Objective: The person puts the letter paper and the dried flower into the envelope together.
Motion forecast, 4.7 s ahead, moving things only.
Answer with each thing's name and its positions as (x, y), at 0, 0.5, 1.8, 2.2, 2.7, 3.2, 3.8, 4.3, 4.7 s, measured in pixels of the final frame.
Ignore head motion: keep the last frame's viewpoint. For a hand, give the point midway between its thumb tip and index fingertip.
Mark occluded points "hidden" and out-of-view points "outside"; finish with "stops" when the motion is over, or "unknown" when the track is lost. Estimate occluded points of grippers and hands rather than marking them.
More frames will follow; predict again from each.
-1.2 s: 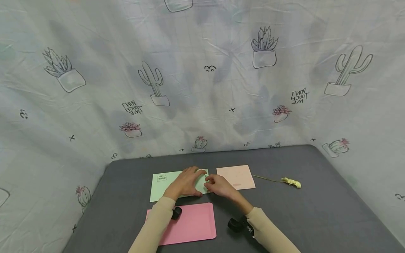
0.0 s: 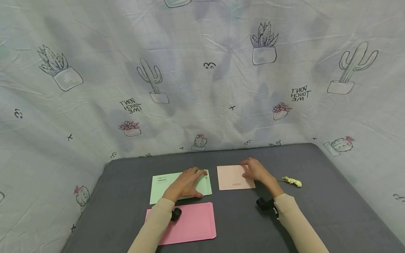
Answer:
light green envelope: (180, 187) (181, 185) (181, 186) (181, 186) (179, 178) (179, 178) (179, 180) (179, 180) (178, 177)
peach letter paper: (236, 177) (236, 174) (228, 175) (227, 179) (221, 172) (219, 173) (215, 175) (213, 175) (211, 173)
left hand: (203, 186) (204, 184) (203, 186) (203, 186) (201, 179) stops
right hand: (240, 171) (244, 168) (240, 171) (238, 175) (233, 170) (232, 170) (228, 171) (224, 171) (220, 170)

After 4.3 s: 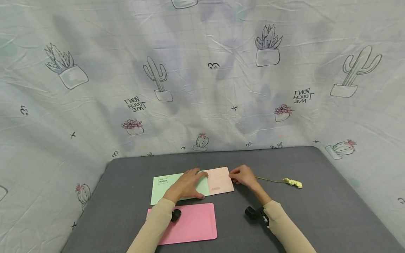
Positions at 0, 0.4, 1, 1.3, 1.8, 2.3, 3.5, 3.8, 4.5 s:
light green envelope: (182, 188) (181, 184) (181, 183) (181, 183) (179, 185) (180, 192) (181, 193) (181, 196) (181, 196)
peach letter paper: (217, 181) (215, 179) (214, 178) (213, 178) (210, 181) (211, 187) hidden hidden hidden
left hand: (204, 188) (203, 185) (204, 183) (203, 184) (202, 187) (204, 193) (204, 193) (204, 195) (204, 196)
right hand: (228, 177) (224, 175) (221, 174) (219, 175) (212, 179) (211, 185) (205, 186) (211, 186) (251, 181)

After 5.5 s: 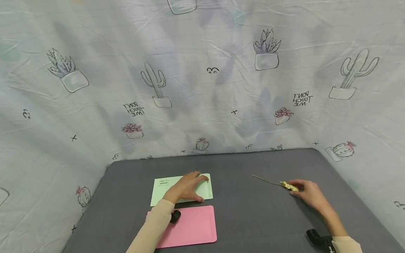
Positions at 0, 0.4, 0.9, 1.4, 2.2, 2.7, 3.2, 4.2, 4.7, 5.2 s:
light green envelope: (182, 190) (182, 190) (182, 190) (182, 190) (182, 189) (187, 205) stops
yellow dried flower: (282, 184) (270, 182) (249, 182) (239, 182) (236, 182) (235, 189) (226, 190) (217, 192) stops
left hand: (204, 192) (204, 192) (204, 192) (204, 191) (204, 190) (211, 203) stops
right hand: (288, 190) (277, 186) (256, 185) (245, 183) (242, 183) (242, 191) (230, 189) (219, 196) (215, 198) (214, 197)

